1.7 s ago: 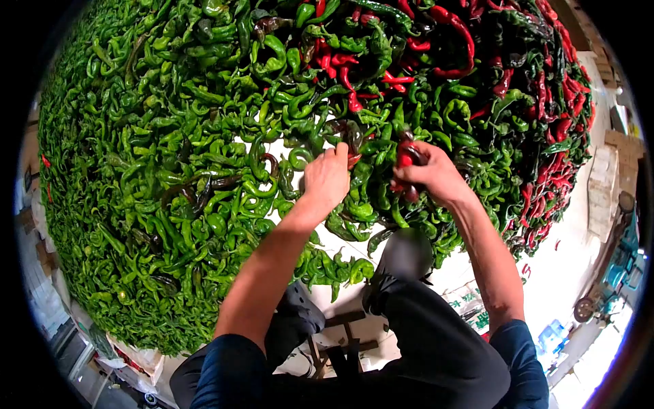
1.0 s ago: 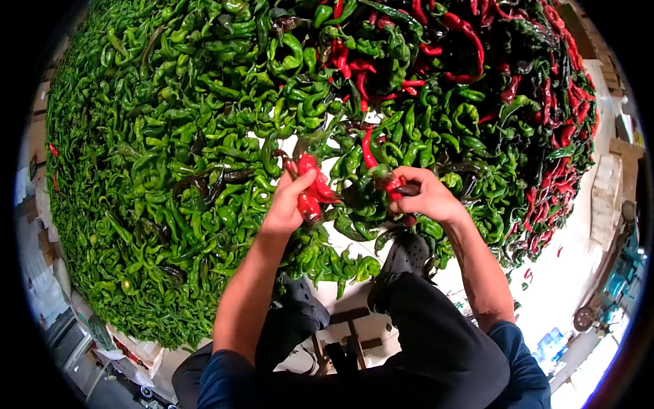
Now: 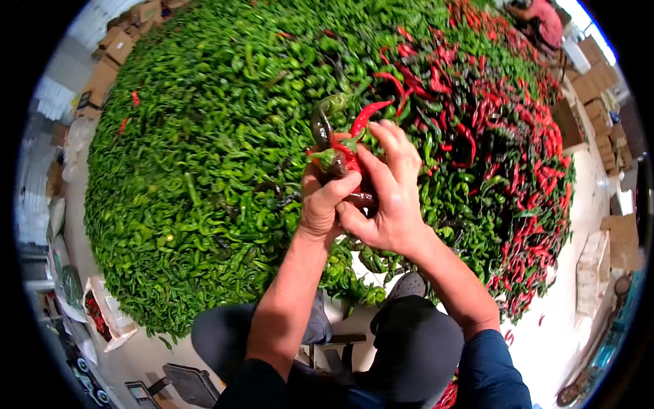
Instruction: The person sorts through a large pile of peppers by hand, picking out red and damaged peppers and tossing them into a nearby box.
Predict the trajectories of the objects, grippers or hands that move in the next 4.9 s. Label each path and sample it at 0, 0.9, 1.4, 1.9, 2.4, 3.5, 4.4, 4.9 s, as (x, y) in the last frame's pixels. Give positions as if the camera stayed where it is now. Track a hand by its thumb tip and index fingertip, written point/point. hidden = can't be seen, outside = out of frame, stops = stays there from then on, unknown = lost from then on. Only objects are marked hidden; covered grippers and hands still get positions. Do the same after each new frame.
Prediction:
bunch of red and dark peppers: (342, 153) (178, 325) (120, 354) hidden hidden hidden hidden hidden
olive-brown pepper: hidden hidden hidden hidden hidden hidden (424, 222) (407, 220)
blackish-green curved pepper: hidden hidden hidden hidden hidden (455, 232) (443, 235) (446, 246)
left hand: (354, 177)/(345, 138) (169, 326)/(169, 311) (107, 359)/(106, 350) (189, 337)/(189, 337) (237, 308)/(240, 303) (411, 212)/(412, 201) (425, 228)/(426, 214) (408, 213)/(415, 220)
right hand: (346, 200)/(363, 146) (166, 320)/(174, 309) (245, 301)/(245, 300) (322, 297)/(322, 294) (352, 337)/(358, 308) (443, 258)/(450, 252) (442, 240)/(451, 233) (450, 245)/(446, 241)

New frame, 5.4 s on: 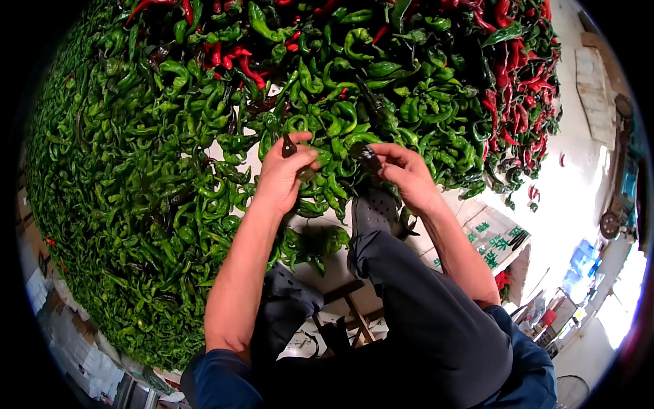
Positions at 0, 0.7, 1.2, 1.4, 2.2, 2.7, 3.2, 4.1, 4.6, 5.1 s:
handful of green peppers: hidden (366, 152) (366, 152) (390, 157) (183, 266) hidden hidden hidden hidden hidden
left hand: (312, 153)/(314, 135) (282, 206)/(291, 181) (366, 152)/(353, 122) (376, 149)/(363, 124) (163, 297)/(157, 265) (316, 293)/(313, 282) (211, 263)/(206, 266) (338, 208)/(326, 197) (316, 136)/(296, 126) (316, 145)/(299, 135)
right hand: (385, 166)/(372, 143) (318, 229)/(303, 198) (436, 189)/(429, 193) (427, 168)/(415, 168) (201, 285)/(207, 251) (328, 185)/(337, 158) (297, 229)/(296, 213) (441, 246)/(441, 233) (327, 153)/(325, 140) (335, 143)/(333, 119)

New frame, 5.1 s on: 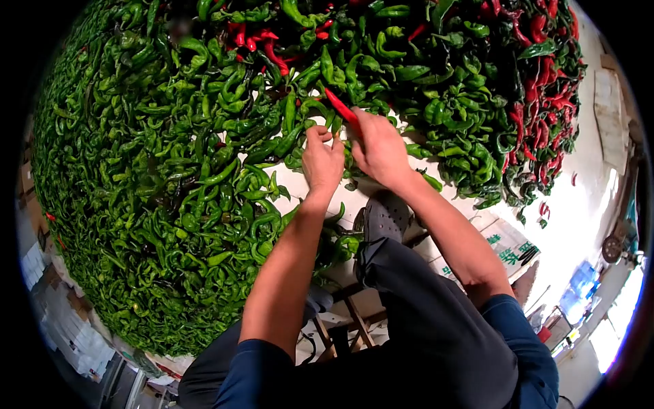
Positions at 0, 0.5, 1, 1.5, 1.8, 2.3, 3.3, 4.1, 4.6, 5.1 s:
long red pepper: (343, 110) (359, 122) (377, 145) (400, 153) (416, 174) (412, 164) (349, 154) (376, 137) (277, 118) (314, 132)
pair of green peppers: hidden hidden (338, 147) (357, 156) (356, 155) (353, 153) (284, 178) (285, 177) (280, 184) (257, 182)
left hand: (337, 139)/(320, 127) (348, 142)/(343, 130) (341, 169)/(335, 159) (370, 180)/(361, 171) (368, 179)/(360, 158) (368, 172)/(361, 150) (281, 196)/(281, 175) (283, 194)/(287, 174) (280, 201)/(282, 178) (260, 201)/(261, 180)
right hand: (359, 139)/(360, 114) (354, 142)/(362, 125) (376, 151)/(367, 143) (395, 163)/(381, 144) (395, 183)/(388, 174) (394, 173)/(391, 170) (365, 161)/(363, 149) (379, 149)/(386, 139) (299, 120)/(291, 108) (334, 133)/(331, 127)

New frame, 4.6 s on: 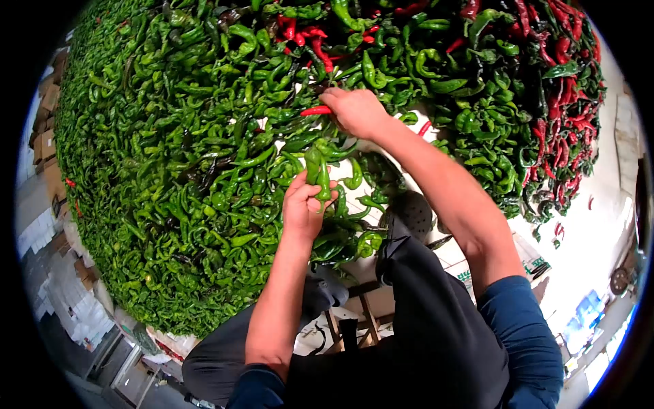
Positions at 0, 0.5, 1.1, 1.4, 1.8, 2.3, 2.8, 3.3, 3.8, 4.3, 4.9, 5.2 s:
long red pepper: (319, 110) (351, 129) (413, 156) (427, 165) (442, 176) (403, 146) (415, 170) (414, 175) (393, 170) (345, 199) (324, 198) (308, 221)
pair of green peppers: (318, 172) (296, 167) (334, 158) (487, 168) hidden hidden hidden hidden hidden hidden hidden hidden
half-red half-green pepper: hidden hidden (382, 179) (401, 221) (411, 198) (368, 201) (349, 187) (362, 188) (364, 181) (352, 188) (328, 176) (312, 187)
small thin red pepper: (424, 129) (424, 129) (424, 129) (424, 129) (424, 129) (424, 129) (424, 129) (424, 129) (424, 129) (421, 136) (479, 210) (518, 308)
left hand: (316, 188)/(320, 167) (297, 186)/(299, 166) (328, 180)/(325, 154) (451, 187)/(470, 162) (503, 240)/(508, 220) (377, 199)/(367, 177) (341, 185)/(345, 167) (350, 190)/(358, 164) (374, 192)/(367, 168) (349, 198)/(352, 172) (313, 179)/(336, 157) (285, 204)/(321, 159)
right hand: (341, 114)/(334, 103) (372, 131)/(369, 125) (395, 157)/(395, 156) (397, 191)/(394, 192) (419, 184)/(417, 176) (402, 159)/(403, 148) (394, 163)/(391, 171) (402, 175)/(394, 172) (405, 168)/(389, 157) (422, 148)/(426, 149) (472, 222)/(470, 222) (508, 314)/(515, 307)

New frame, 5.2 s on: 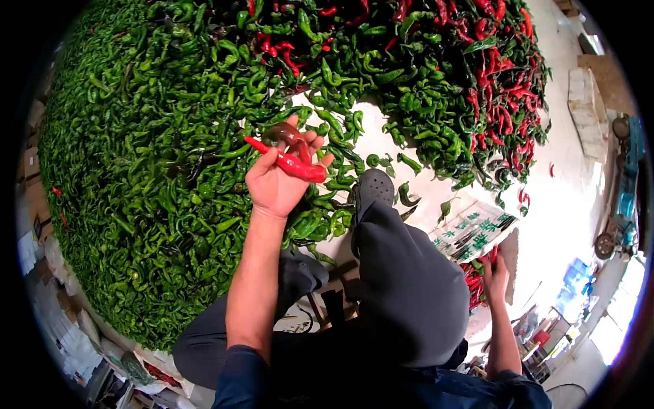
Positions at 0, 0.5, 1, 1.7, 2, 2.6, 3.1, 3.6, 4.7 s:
long red pepper: (288, 163) (256, 193) (161, 295) (163, 270) (162, 272) (162, 272) (165, 267) stops
half-red half-green pepper: (290, 136) (255, 173) (137, 278) (152, 260) (150, 263) (152, 261) (157, 254) (162, 248) (159, 249)
left hand: (272, 146)/(295, 119) (266, 182)/(261, 163) (146, 287)/(132, 255) (171, 266)/(157, 239) (170, 268)/(158, 242) (169, 267)/(156, 241) (176, 261)/(162, 234) (180, 255)/(166, 228) (176, 255)/(162, 230)
right hand: (484, 263)/(489, 256) (382, 175)/(392, 144) (325, 137)/(335, 123) (339, 153)/(329, 141) (319, 177)/(319, 167) (343, 165)/(334, 159) (334, 189)/(332, 178) (330, 187)/(328, 178) (376, 156)/(375, 155)

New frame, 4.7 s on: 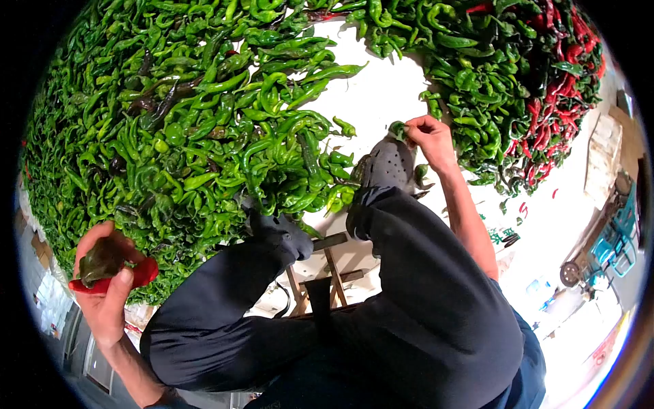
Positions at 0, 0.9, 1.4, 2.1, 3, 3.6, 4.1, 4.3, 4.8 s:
long red pepper: (115, 282) (119, 277) (114, 282) (110, 287) (117, 278) (119, 282) (116, 286) (118, 293) (110, 296)
small green pepper: (421, 174) (421, 174) (421, 174) hidden hidden (429, 175) (481, 239) hidden hidden
left hand: (125, 271)/(105, 222) (131, 267)/(108, 216) (128, 272)/(104, 221) (121, 277)/(99, 226) (124, 264)/(104, 211) (123, 265)/(105, 213) (122, 267)/(101, 213) (121, 274)/(97, 218) (112, 278)/(85, 224)
right hand: (409, 129)/(408, 127) (423, 139)/(424, 130) (340, 141)/(336, 125) (412, 156)/(413, 147) (429, 135)/(433, 133) (412, 192)/(417, 182) (473, 230)/(477, 225) (496, 280)/(503, 275) (418, 200)/(421, 191)

